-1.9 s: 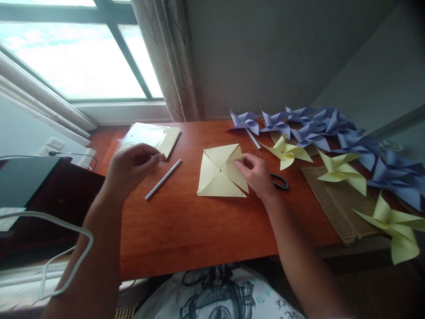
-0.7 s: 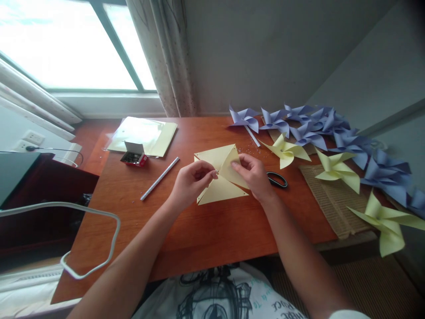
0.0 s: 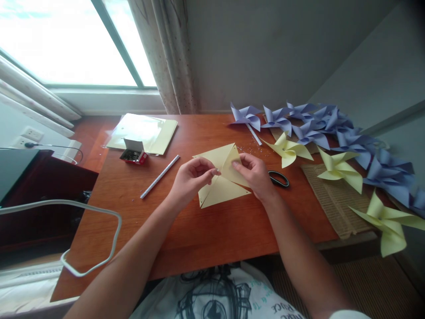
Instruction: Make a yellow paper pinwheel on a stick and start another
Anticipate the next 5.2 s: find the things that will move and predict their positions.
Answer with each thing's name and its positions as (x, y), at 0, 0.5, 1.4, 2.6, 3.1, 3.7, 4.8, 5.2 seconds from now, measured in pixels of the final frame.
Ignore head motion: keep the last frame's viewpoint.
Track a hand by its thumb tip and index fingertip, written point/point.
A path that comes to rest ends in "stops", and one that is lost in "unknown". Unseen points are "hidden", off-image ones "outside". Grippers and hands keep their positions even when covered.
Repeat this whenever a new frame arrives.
small metal pin: (217, 171) (215, 170) (207, 163) hidden hidden hidden hidden hidden
left hand: (221, 172)/(215, 171) (218, 170)/(213, 168) (208, 162)/(205, 160) (213, 168)/(211, 163) (220, 173)/(220, 170) (221, 171)/(221, 164) (216, 170)/(222, 164) (214, 170)/(215, 163)
right hand: (231, 162)/(231, 164) (232, 162)/(231, 163) (235, 160)/(233, 161) (243, 159)/(243, 159) (233, 164)/(233, 161) (233, 163)/(234, 160) (237, 159)/(239, 157) (239, 157)/(243, 145)

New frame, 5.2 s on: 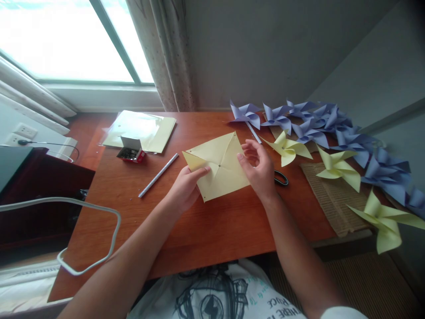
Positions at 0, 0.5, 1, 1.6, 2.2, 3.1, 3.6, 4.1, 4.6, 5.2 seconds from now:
yellow paper pinwheel sheet: (218, 167) (209, 157) (210, 156) (213, 157) (214, 157) (214, 160) (214, 161) (207, 161) stops
left hand: (214, 168)/(215, 161) (207, 165)/(208, 158) (209, 164)/(209, 156) (210, 161)/(213, 155) (220, 170)/(216, 158) (221, 173)/(218, 160) (221, 171)/(215, 162) (209, 163)/(206, 155) (211, 165)/(206, 160) (213, 167)/(208, 161)
right hand: (240, 155)/(243, 144) (211, 187)/(200, 186) (210, 183)/(207, 185) (221, 169)/(219, 171) (225, 166)/(221, 166) (226, 164)/(225, 167) (224, 167)/(224, 171) (228, 175)/(223, 172) (223, 184)/(217, 184) (219, 183)/(218, 185)

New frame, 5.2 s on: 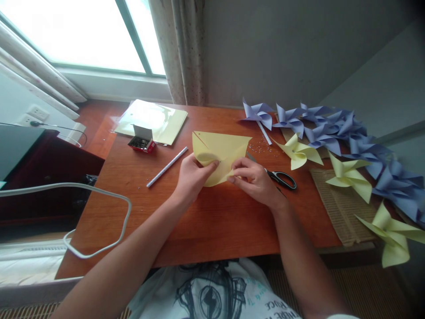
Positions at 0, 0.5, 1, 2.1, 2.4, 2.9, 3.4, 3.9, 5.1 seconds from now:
yellow paper pinwheel sheet: (220, 156) (221, 158) (222, 158) (224, 160) (221, 161) (219, 162) (220, 162) (220, 161) (231, 171)
left hand: (224, 163)/(218, 156) (227, 168)/(222, 160) (229, 169)/(224, 161) (227, 164)/(222, 158) (227, 166)/(223, 160) (228, 168)/(224, 158) (229, 168)/(224, 158) (228, 167)/(225, 158) (221, 174)/(222, 175)
right hand: (228, 179)/(226, 182) (228, 169)/(227, 171) (230, 168)/(231, 171) (250, 157)/(249, 156) (240, 168)/(231, 165) (238, 169)/(227, 169) (240, 168)/(227, 169) (241, 166)/(229, 167) (243, 163)/(240, 148)

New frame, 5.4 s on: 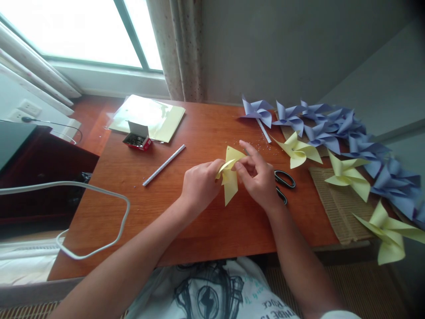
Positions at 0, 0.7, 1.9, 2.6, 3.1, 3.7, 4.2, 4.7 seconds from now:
yellow paper pinwheel sheet: (230, 171) (226, 170) (224, 169) (220, 161) (220, 161) (231, 166) (231, 169) (233, 170)
left hand: (219, 172)/(221, 173) (221, 173)/(219, 174) (231, 171)/(224, 167) (227, 168)/(221, 164) (230, 169)/(225, 164) (230, 168)/(233, 162) (232, 172)/(236, 165) (233, 174)/(239, 169)
right hand: (237, 165)/(239, 143) (233, 167)/(231, 165) (233, 167)/(229, 166) (228, 169)/(224, 169) (229, 169)/(224, 170) unknown

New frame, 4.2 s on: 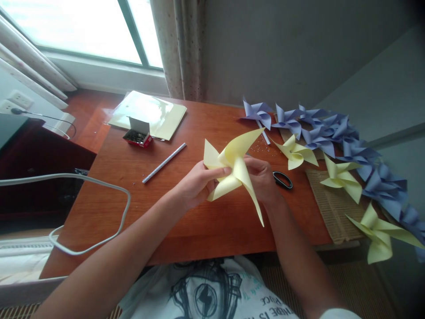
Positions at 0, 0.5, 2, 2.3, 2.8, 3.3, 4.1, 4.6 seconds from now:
yellow paper pinwheel sheet: (233, 168) (235, 169) (218, 158) (219, 158) (221, 159) (221, 159) (237, 169) (238, 169)
left hand: (234, 170)/(237, 165) (236, 172)/(240, 168) (225, 163)/(220, 160) (225, 164)/(221, 161) (228, 164)/(224, 159) (230, 165)/(224, 160) (234, 170)/(236, 166) (235, 171)/(237, 167)
right hand: (234, 174)/(233, 168) (237, 176)/(234, 171) (230, 164)/(227, 165) (230, 164)/(227, 165) (230, 164)/(227, 164) (232, 165)/(227, 165) (236, 175)/(235, 170) (234, 175)/(235, 169)

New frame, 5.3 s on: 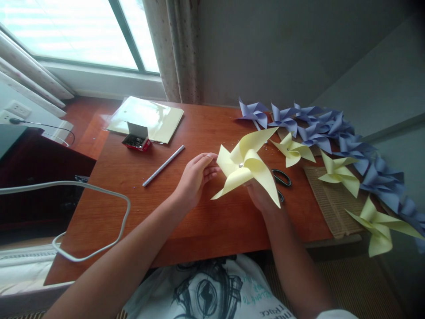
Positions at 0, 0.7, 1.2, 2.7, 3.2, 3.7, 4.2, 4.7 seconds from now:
yellow paper pinwheel sheet: (244, 165) (247, 164) (244, 162) (230, 160) (206, 144) (142, 114) (160, 120) (189, 134)
pale lavender stick: (163, 166) (163, 166) (163, 166) (163, 166) (163, 166) (168, 161) (220, 171) (216, 171)
left hand: (216, 154)/(219, 158) (212, 159)/(212, 155) (225, 175)/(240, 165) (227, 172)/(231, 167) (208, 151)/(205, 151) (150, 120)/(148, 120) (168, 127)/(170, 136) (194, 142)/(193, 151)
right hand: (240, 167)/(244, 171) (244, 162)/(236, 161) (242, 165)/(241, 164) (234, 169)/(231, 171) (229, 174)/(223, 174) (173, 162)/(174, 154) (209, 160)/(210, 154) (216, 158)/(203, 158)

